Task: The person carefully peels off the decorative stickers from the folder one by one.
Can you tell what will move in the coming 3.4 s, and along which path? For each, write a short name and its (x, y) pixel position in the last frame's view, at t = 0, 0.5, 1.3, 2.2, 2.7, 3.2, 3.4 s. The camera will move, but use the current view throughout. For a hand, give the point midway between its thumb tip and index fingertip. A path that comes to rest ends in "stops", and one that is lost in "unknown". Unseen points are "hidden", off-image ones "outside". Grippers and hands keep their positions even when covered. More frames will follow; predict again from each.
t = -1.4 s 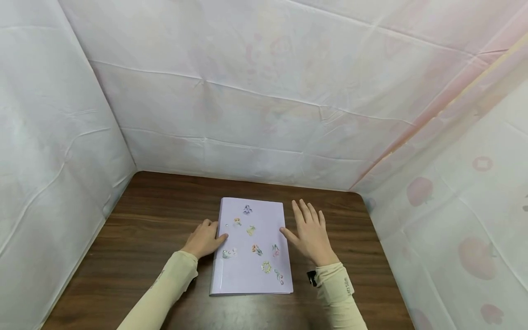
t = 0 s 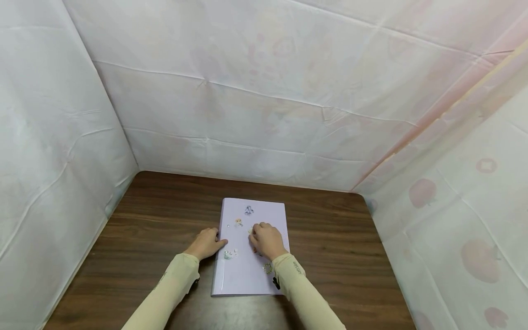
yellow flower sticker: (251, 232) (251, 232) (268, 228) (305, 238) stops
right hand: (250, 237) (251, 234) (270, 228) (312, 238) (300, 235) (263, 229) (251, 226)

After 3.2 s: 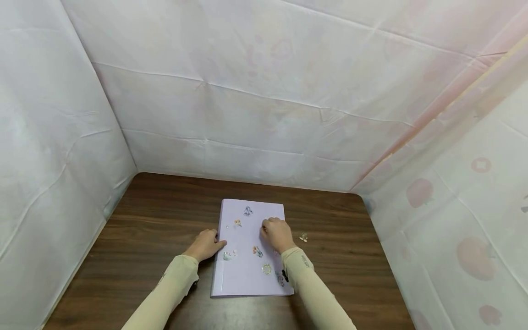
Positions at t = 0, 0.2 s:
right hand: (263, 229) (250, 227)

